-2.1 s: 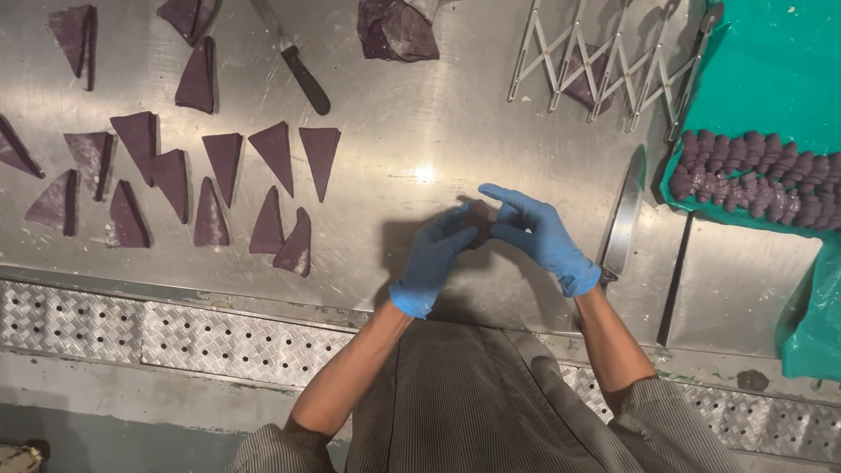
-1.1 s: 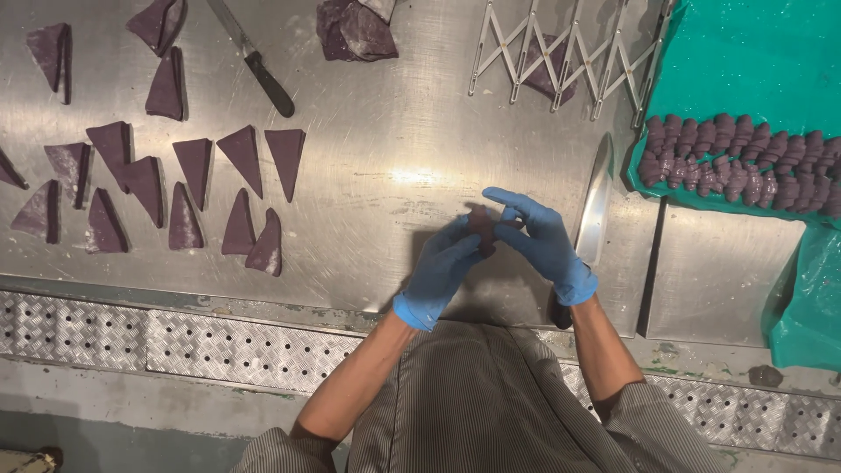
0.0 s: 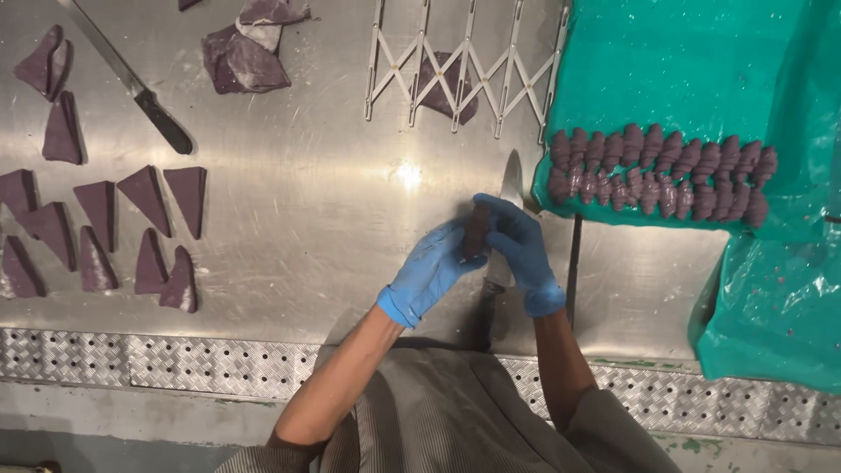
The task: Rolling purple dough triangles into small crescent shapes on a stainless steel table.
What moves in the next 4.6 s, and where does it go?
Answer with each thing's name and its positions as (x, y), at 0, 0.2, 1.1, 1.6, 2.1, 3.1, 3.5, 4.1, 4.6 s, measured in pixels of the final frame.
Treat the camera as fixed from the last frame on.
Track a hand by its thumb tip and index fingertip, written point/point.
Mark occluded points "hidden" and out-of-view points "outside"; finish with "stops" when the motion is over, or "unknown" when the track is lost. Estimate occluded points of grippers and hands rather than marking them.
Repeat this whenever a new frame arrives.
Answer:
purple dough crescent: (476, 230) (498, 213) (567, 94) hidden hidden (476, 144) stops
purple dough triangle: (183, 284) (183, 284) (183, 284) (183, 284) (200, 305) (232, 310) (240, 287) (279, 299) (275, 301)
purple dough triangle: (179, 282) (179, 282) (179, 282) (179, 282) (202, 303) (253, 302) (343, 249) (366, 247) (366, 247)
left hand: (455, 232)/(473, 217) (476, 218)/(483, 190) (253, 296)/(243, 285) (247, 304)/(215, 295) (241, 317)/(223, 305) (273, 297)/(272, 277) (252, 288)/(255, 270) (308, 306)/(304, 294) (341, 344)/(322, 310)
right hand: (485, 239)/(482, 200) (510, 225)/(496, 200) (568, 88)/(588, 106) (373, 248)/(374, 243) (252, 310)/(258, 304) (297, 287)/(286, 283) (402, 244)/(390, 233) (327, 263)/(315, 265) (311, 272)/(306, 272)

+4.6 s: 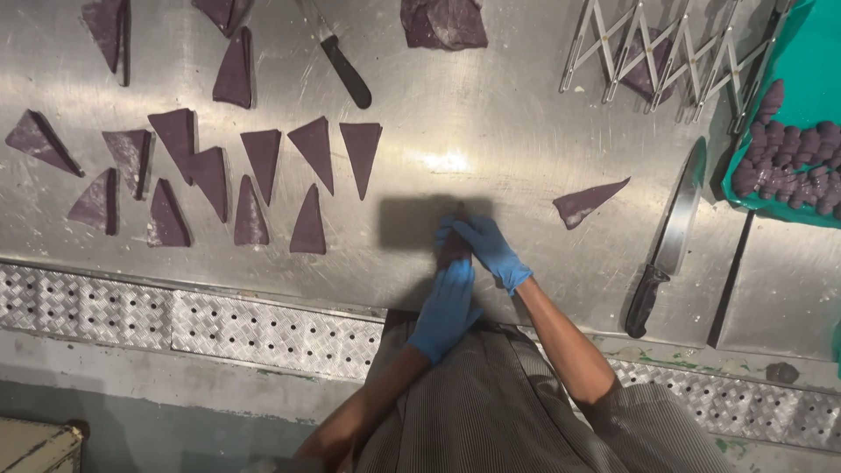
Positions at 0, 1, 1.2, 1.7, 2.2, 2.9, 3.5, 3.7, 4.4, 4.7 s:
purple dough triangle: (453, 247) (452, 194) (454, 201) (465, 219) (464, 222) (457, 226) (457, 229) (454, 228) (452, 212) (453, 203)
left hand: (478, 306)/(465, 267) (488, 297)/(474, 253) (480, 292)/(479, 254) (441, 267)/(448, 256) (460, 259)/(461, 245) (455, 265)/(450, 258) (454, 257)/(452, 243) (455, 260)/(450, 246) (452, 241)/(451, 221) (454, 235)/(453, 214)
right hand: (456, 226)/(446, 225) (454, 77)/(446, 86) (470, 138)/(473, 117) (480, 269)/(480, 253) (473, 260)/(475, 249) (465, 266)/(472, 258) (461, 263)/(468, 247) (464, 260)/(464, 249) (459, 240)/(461, 223) (460, 234)/(461, 217)

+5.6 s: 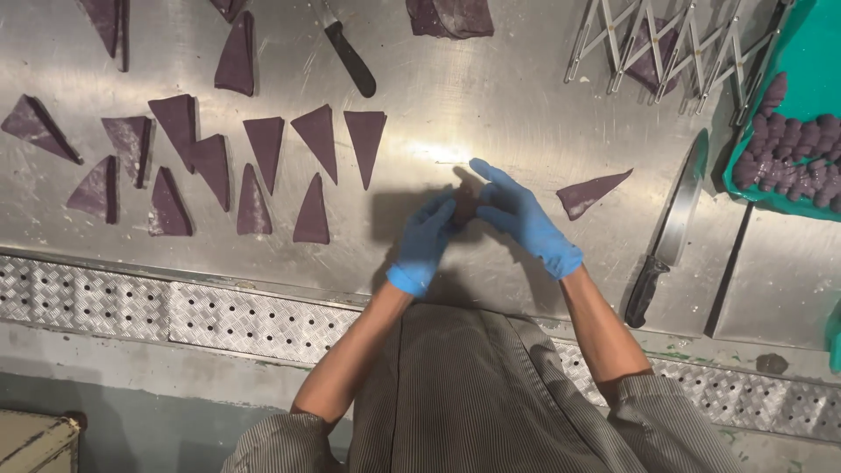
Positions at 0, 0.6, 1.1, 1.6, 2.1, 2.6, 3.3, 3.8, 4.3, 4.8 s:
purple dough triangle: (465, 202) (474, 219) (468, 229) (534, 222) (665, 203) (787, 125) (769, 78) stops
purple dough triangle: (587, 193) (587, 193) (587, 193) (587, 193) (587, 193) (566, 191) (537, 213) (478, 227) (429, 211) (433, 172)
left hand: (449, 205)/(455, 189) (461, 229)/(472, 213) (459, 242)/(470, 222) (525, 239)/(538, 216) (647, 213)/(659, 195) (574, 193)/(559, 163) (538, 218)/(530, 210) (471, 250)/(470, 238) (454, 280)/(438, 233) (464, 276)/(448, 232)
right hand: (480, 215)/(476, 163) (484, 226)/(480, 181) (480, 234)/(481, 188) (548, 236)/(557, 193) (663, 219)/(673, 181) (761, 132)/(758, 135) (693, 132)/(707, 138) (484, 205)/(470, 207) (426, 200)/(419, 203) (427, 98)/(422, 108)

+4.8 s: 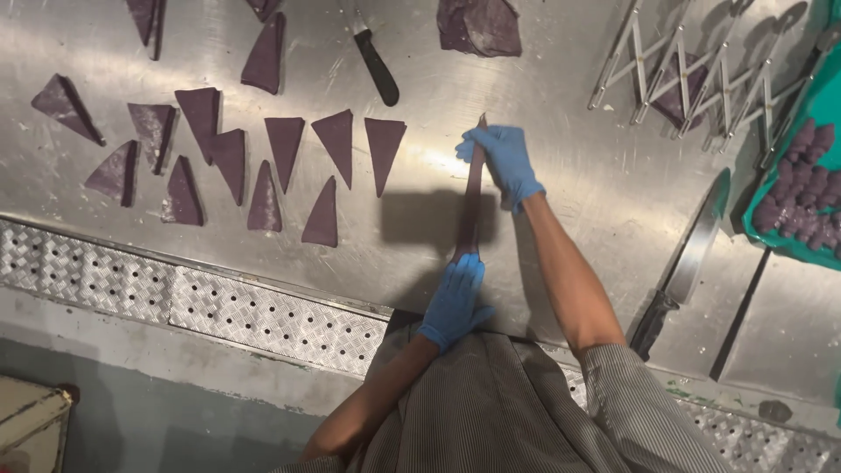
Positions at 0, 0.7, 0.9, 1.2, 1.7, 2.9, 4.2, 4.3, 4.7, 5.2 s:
purple dough triangle: (470, 204) (473, 211) (475, 219) (475, 216) (477, 221) (478, 225) (476, 213) (475, 211) (477, 208) (500, 213)
left hand: (492, 310)/(479, 264) (491, 315)/(487, 267) (456, 289)/(458, 257) (451, 266)/(457, 256) (461, 260)/(461, 251) (471, 265)/(471, 246) (469, 246)/(471, 224) (468, 246)/(473, 225) (472, 240)/(484, 214) (484, 223)/(498, 213)
right hand: (472, 131)/(466, 139) (489, 112)/(491, 94) (496, 251)/(503, 221) (485, 271)/(487, 253) (481, 266)/(486, 257) (479, 272)/(481, 261) (475, 245)/(480, 228) (475, 243)/(479, 227) (475, 238)/(483, 223) (496, 230)/(505, 182)

